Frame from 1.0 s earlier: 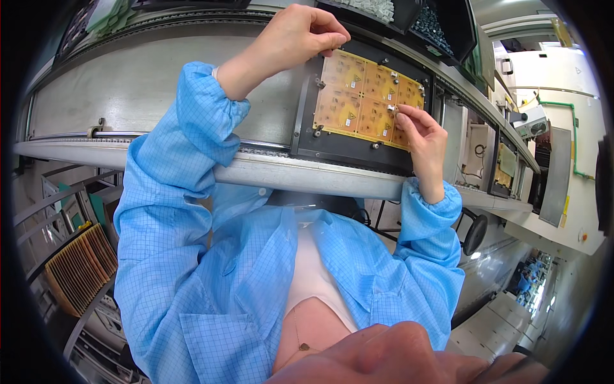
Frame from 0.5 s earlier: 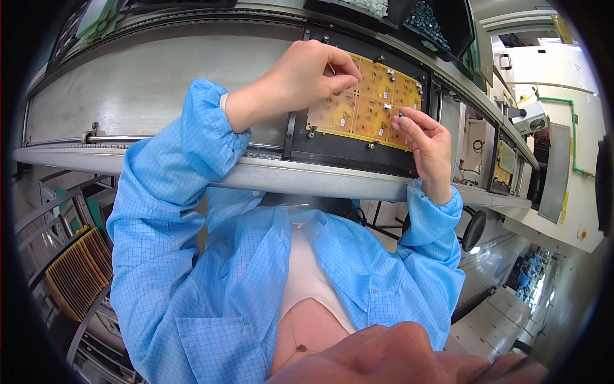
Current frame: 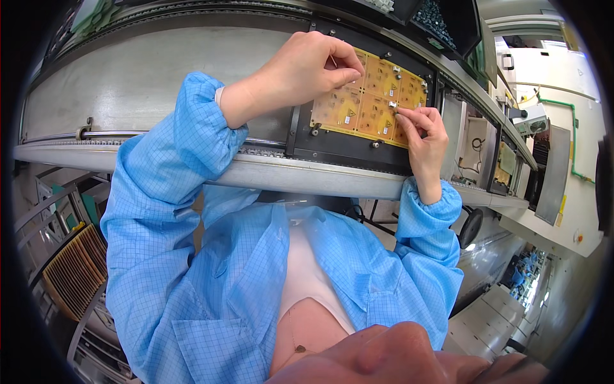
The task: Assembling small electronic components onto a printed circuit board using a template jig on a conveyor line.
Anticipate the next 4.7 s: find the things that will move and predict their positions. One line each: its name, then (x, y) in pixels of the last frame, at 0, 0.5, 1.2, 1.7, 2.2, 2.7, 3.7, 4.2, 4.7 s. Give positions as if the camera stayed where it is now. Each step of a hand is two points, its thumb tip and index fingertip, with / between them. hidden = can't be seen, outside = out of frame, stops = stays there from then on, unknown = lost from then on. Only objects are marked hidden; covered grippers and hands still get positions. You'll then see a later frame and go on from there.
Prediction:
small white connector: (358, 79) (354, 80) (349, 72) (341, 68) hidden hidden (362, 59) stops
small dark capacitor: hidden hidden hidden hidden hidden (418, 43) (374, 65) (364, 61) (365, 67)
small white connector: hidden hidden hidden hidden hidden hidden hidden (323, 9) (322, 33)
left hand: (354, 75)/(353, 70) (350, 72)/(350, 70) (346, 69)/(349, 75) (339, 68)/(341, 65) (345, 51)/(345, 49) (345, 50)/(343, 49) outside (324, 15)/(329, 6) (317, 34)/(318, 29)
right hand: (402, 118)/(402, 109) (401, 117)/(402, 108) (430, 75)/(432, 68) (409, 12)/(411, 10) (416, 9)/(416, 4) (410, 44)/(405, 35) (376, 69)/(373, 62) (372, 64)/(372, 57) (389, 45)/(392, 43)

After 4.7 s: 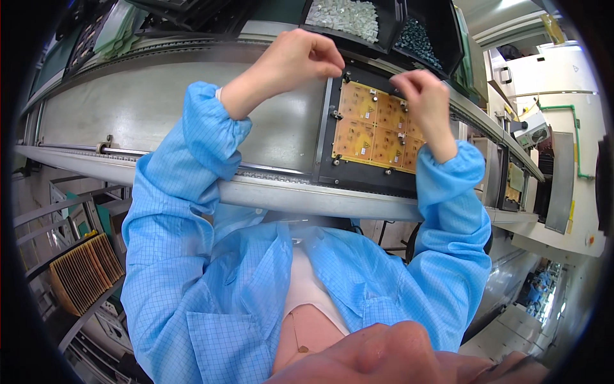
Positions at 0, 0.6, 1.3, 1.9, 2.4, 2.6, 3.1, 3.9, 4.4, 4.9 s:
small white connector: (342, 72) (358, 105) (379, 129) stops
small dark capacitor: hidden hidden (409, 99) (399, 129) (380, 132) stops
left hand: (336, 72)/(337, 66) (347, 105)/(348, 103) (364, 122)/(360, 118) (365, 124)/(365, 120) (363, 108)/(361, 103) (355, 113)/(351, 108) (352, 108)/(351, 103) (347, 105)/(346, 98) (342, 109)/(342, 103) (328, 142)/(335, 141)
right hand: (399, 79)/(401, 76) (415, 41)/(417, 38) (417, 103)/(412, 94) (406, 131)/(399, 123) (386, 136)/(384, 130) (386, 135)/(384, 131) (388, 136)/(389, 123) (391, 137)/(389, 128) (392, 137)/(388, 128) (399, 137)/(394, 131)

